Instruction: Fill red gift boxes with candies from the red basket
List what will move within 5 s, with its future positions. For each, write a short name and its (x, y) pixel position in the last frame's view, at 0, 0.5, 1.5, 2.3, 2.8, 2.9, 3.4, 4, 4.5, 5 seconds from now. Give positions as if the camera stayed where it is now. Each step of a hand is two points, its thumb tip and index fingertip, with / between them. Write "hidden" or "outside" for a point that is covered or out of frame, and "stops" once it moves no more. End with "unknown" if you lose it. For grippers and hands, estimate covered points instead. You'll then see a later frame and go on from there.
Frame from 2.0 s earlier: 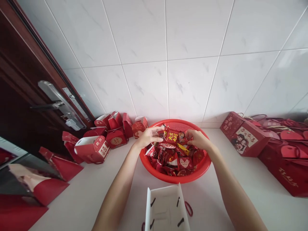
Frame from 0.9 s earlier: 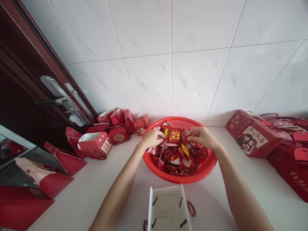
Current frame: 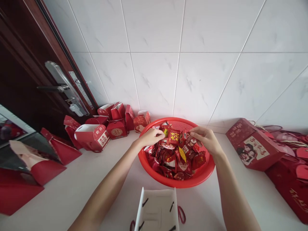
small red-and-white wrapped candies: (190, 139) (192, 132) (194, 130) (194, 129) (195, 128) (195, 129) (195, 129) (197, 127) (196, 130) (199, 129)
red packet with yellow characters: (174, 137) (174, 137) hidden (153, 133) stops
left hand: (164, 137)/(165, 140) (164, 136)/(167, 136) (175, 142)/(171, 144) (175, 146)/(183, 147) (171, 151)/(171, 151) (171, 151)/(170, 151) (172, 149)/(177, 145) (180, 138)/(176, 142) (188, 129)/(191, 134) (172, 147)/(178, 150)
right hand: (189, 132)/(189, 134) (196, 126)/(195, 128) (195, 130)/(195, 125) (194, 132)/(198, 128) (194, 132)/(194, 126) (194, 132)/(194, 126) (193, 132)/(193, 127) (194, 131)/(194, 127) (191, 131)/(192, 129) (193, 129)/(195, 128)

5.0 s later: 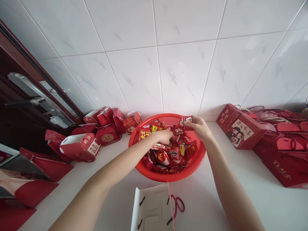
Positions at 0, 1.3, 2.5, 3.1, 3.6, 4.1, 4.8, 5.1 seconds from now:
red candy with white label: hidden hidden hidden (178, 154) (178, 154) (178, 154) (174, 124) (178, 122)
left hand: (166, 143)/(172, 145) (167, 138)/(170, 136) (170, 136)/(178, 139) (173, 131)/(178, 132) (176, 139)/(173, 142) (185, 148)/(172, 147) (178, 119)/(172, 123) (182, 120)/(178, 123)
right hand: (182, 122)/(184, 121) (183, 122)/(184, 120) (184, 121)/(186, 120) (185, 120)/(186, 119) (185, 120)/(186, 119) (185, 120)/(185, 119) (187, 116)/(187, 118) (185, 120)/(183, 120)

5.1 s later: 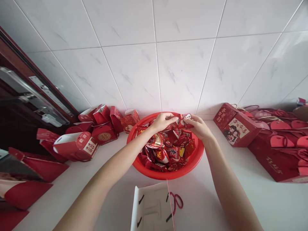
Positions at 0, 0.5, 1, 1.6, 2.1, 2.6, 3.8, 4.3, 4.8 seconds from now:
red candy with cartoon couple: hidden hidden hidden (172, 134) (169, 118) (169, 115) (167, 112) hidden hidden
left hand: (181, 118)/(177, 121) (165, 137)/(170, 139) (163, 149)/(172, 141) (168, 143)/(175, 133) (172, 127)/(173, 113) (174, 123)/(171, 106) (171, 120)/(168, 102) (171, 134)/(175, 136) (173, 150)/(178, 152)

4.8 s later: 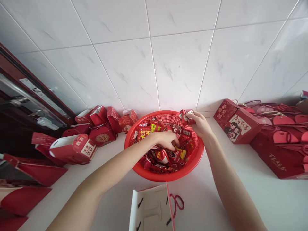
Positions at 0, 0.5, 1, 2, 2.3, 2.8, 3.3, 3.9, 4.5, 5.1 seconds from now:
yellow wrapped candy: (181, 152) (180, 143) (181, 137) (177, 140) (177, 139) (177, 135) hidden hidden hidden hidden
left hand: (173, 150)/(178, 152) (176, 143)/(178, 143) (177, 137)/(179, 137) (176, 136)/(178, 139) (175, 134)/(177, 136) (172, 136)/(174, 136) (181, 143)/(180, 144) (169, 124)/(169, 120) (176, 147)/(180, 140) (174, 136)/(178, 139)

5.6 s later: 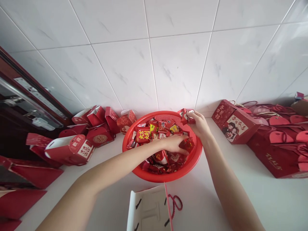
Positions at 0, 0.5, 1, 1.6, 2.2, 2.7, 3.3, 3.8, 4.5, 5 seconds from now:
red packet with yellow characters: (143, 135) (143, 135) (143, 135) (143, 135) (143, 135) (147, 135) (150, 135) (179, 132) (179, 132) hidden
shiny red-and-gold packet: (187, 145) (171, 119) stops
red packet with round cartoon picture: hidden hidden hidden hidden hidden hidden hidden (158, 145) (168, 139) (180, 135)
left hand: (189, 156)/(190, 140) (174, 124)/(177, 119) (177, 164)/(185, 154) (166, 127)/(174, 123) (160, 130)/(165, 132) (166, 150)/(173, 148) (150, 141)/(149, 132) (158, 142)/(152, 143) (166, 135)/(167, 132) (166, 132)/(169, 131)
right hand: (185, 112)/(187, 114) (191, 111)/(194, 112) (190, 111)/(192, 112) (190, 111)/(192, 112) (188, 112)/(189, 111) stops

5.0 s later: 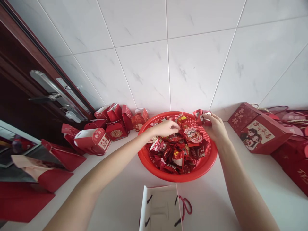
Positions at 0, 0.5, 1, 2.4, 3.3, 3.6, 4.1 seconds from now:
left hand: (178, 132)/(181, 132) (163, 148)/(154, 151) (156, 151)/(164, 147) (162, 129)/(166, 129) (168, 141)/(174, 138) (176, 142)/(182, 137) (174, 133)/(178, 124)
right hand: (202, 114)/(203, 114) (202, 114)/(203, 115) (202, 114)/(203, 115) (200, 115)/(202, 115) (199, 115)/(200, 115) (199, 116)/(200, 115) (196, 116)/(193, 115)

